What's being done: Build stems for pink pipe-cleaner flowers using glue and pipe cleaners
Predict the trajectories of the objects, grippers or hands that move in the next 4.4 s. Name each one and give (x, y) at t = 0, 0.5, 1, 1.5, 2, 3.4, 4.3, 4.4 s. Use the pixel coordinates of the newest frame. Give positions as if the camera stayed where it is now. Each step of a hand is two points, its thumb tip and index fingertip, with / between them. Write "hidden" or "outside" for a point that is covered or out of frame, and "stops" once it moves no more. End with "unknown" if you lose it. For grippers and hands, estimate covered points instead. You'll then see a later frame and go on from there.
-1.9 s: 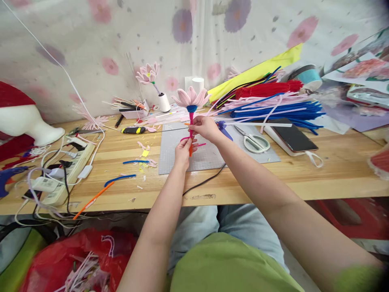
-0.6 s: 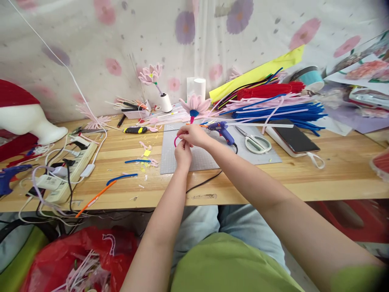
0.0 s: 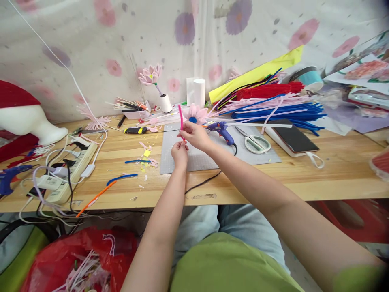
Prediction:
pink pipe-cleaner flower with blue base: (193, 119) (159, 108) (187, 104) (193, 108) (192, 113) (196, 114) (194, 113) (193, 112)
magenta pipe cleaner: (182, 122) (190, 138) (183, 138) (181, 141) (176, 138) (181, 139) (173, 142) (176, 143)
left hand: (183, 142)/(186, 144) (175, 139)/(179, 141) (186, 139)/(190, 135) (192, 139)/(198, 138) (192, 139)/(195, 142) (196, 140)/(193, 141) (192, 140)/(192, 141) (193, 140)/(193, 141)
right hand: (180, 132)/(181, 133) (189, 140)/(190, 139) (180, 137)/(183, 140) (189, 127)/(189, 126) (189, 132)/(190, 133) (191, 131)/(194, 130) (188, 131)/(189, 129) (188, 131)/(190, 128)

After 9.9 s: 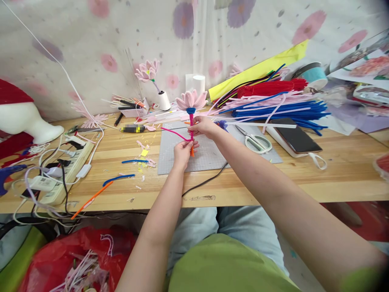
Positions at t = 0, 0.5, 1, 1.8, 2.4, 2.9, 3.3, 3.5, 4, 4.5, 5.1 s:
magenta pipe cleaner: (178, 135) (178, 136) (177, 138) (176, 141) (180, 140) (176, 139) (177, 138) (182, 141) (182, 141) (177, 142) (182, 140)

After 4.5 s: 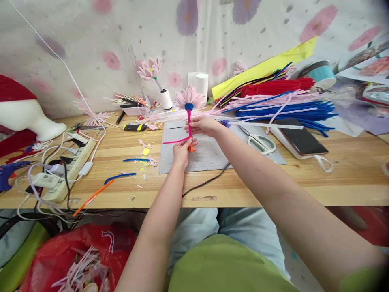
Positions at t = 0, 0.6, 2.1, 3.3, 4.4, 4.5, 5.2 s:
magenta pipe cleaner: (178, 141) (184, 139) (182, 142) (183, 142) (190, 142) (190, 142) (185, 140)

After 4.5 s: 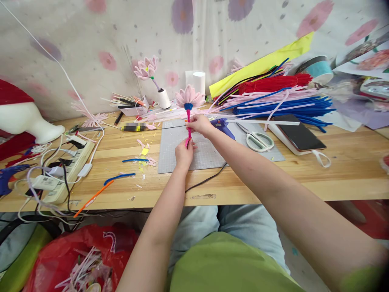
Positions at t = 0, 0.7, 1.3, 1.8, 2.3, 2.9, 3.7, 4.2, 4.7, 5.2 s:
pink pipe-cleaner flower with blue base: (188, 106) (187, 106) (187, 107) (189, 105) (185, 108) (189, 112) (192, 107) (194, 106) (197, 107) (192, 105)

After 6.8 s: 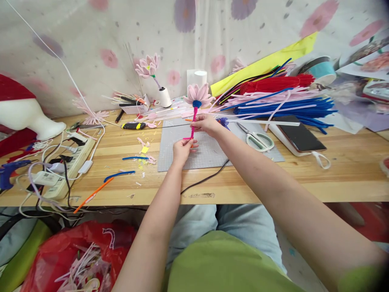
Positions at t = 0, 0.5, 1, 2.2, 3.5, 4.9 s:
pink pipe-cleaner flower with blue base: (196, 104) (190, 104) (191, 103) (190, 105) (190, 103) (188, 102)

